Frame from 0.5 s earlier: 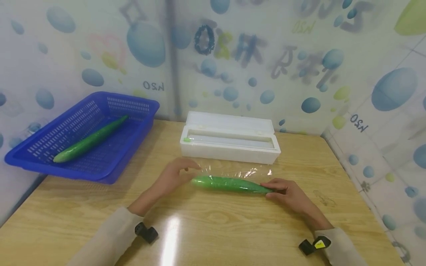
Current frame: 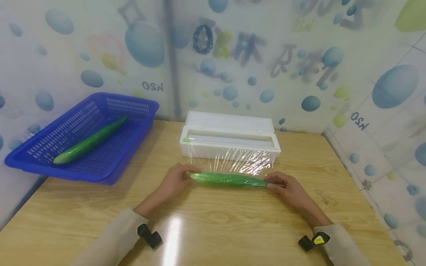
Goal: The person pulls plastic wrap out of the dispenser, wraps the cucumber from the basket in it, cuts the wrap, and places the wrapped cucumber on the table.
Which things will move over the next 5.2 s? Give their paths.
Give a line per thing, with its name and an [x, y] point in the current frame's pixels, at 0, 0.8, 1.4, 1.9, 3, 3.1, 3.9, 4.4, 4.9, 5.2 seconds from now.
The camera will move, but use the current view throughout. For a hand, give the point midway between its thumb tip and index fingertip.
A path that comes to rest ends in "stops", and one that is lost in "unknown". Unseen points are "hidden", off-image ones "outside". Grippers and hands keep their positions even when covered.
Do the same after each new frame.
green cucumber in plastic wrap: [228, 180] [230, 175] [230, 171] [230, 168] [230, 162] [230, 162] [229, 156] [229, 153] [228, 150] [228, 149]
white plastic wrap dispenser: [230, 141] [230, 141] [230, 141] [230, 141] [230, 141] [230, 141] [228, 136] [227, 132] stops
left hand: [195, 178] [194, 170] [194, 168] [193, 164] [193, 159] [193, 159] [193, 155] [192, 152] [193, 148] [194, 147]
right hand: [263, 183] [262, 176] [263, 174] [262, 173] [260, 170] [260, 169] [261, 166] [259, 161] [257, 156] [257, 154]

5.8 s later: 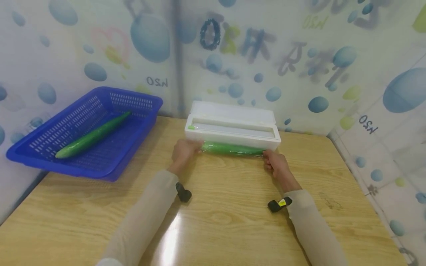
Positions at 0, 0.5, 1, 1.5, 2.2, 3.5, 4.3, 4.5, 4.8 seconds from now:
left hand: [196, 146] [189, 140] [189, 125] stops
right hand: [260, 155] [270, 155] [253, 129] [217, 123] [191, 124] [193, 128] [197, 129] stops

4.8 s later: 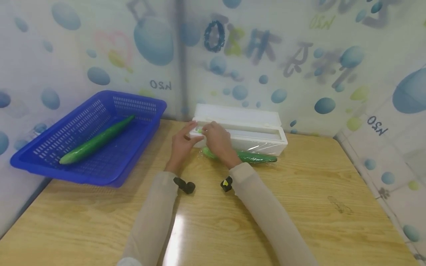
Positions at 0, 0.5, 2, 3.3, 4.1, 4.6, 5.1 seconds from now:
small green cutter slider: [200, 130] [201, 131] [213, 133] [225, 134] [231, 134] [235, 135] [238, 136]
right hand: [202, 133] [201, 132] [209, 132] [221, 134] [227, 134] [232, 134] [235, 135]

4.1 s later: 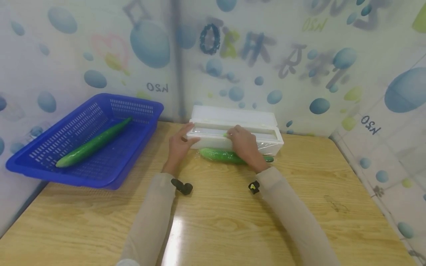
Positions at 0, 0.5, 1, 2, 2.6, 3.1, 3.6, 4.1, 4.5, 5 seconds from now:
small green cutter slider: [228, 135] [232, 136] [235, 137] [241, 137] [247, 137] [251, 137] [257, 138] stops
right hand: [224, 135] [229, 135] [232, 136] [238, 136] [245, 137] [250, 138] [254, 138] [256, 138] stops

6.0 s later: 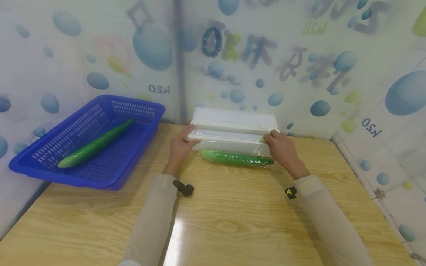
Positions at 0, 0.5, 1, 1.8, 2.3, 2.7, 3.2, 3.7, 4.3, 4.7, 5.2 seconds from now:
green cucumber in plastic wrap: [236, 158] [236, 158] [236, 158] [236, 158] [236, 158] [236, 158] [236, 158] [237, 160] [232, 170] [231, 175] [234, 175]
small green cutter slider: [263, 140] [267, 140] [273, 141] [277, 142] [280, 142] stops
left hand: [193, 132] [193, 132] [194, 132] [194, 132] [194, 132] [194, 132] [194, 132] [194, 132] [193, 134] [183, 141] [204, 168]
right hand: [261, 140] [265, 141] [272, 141] [276, 141] [280, 141] [284, 144] [271, 165] [263, 165] [264, 177] [266, 187] [266, 187]

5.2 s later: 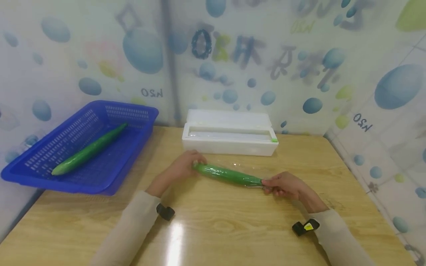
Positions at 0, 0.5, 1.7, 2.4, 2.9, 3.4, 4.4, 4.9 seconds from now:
right hand: [260, 185] [262, 188] [256, 181] [258, 178] stops

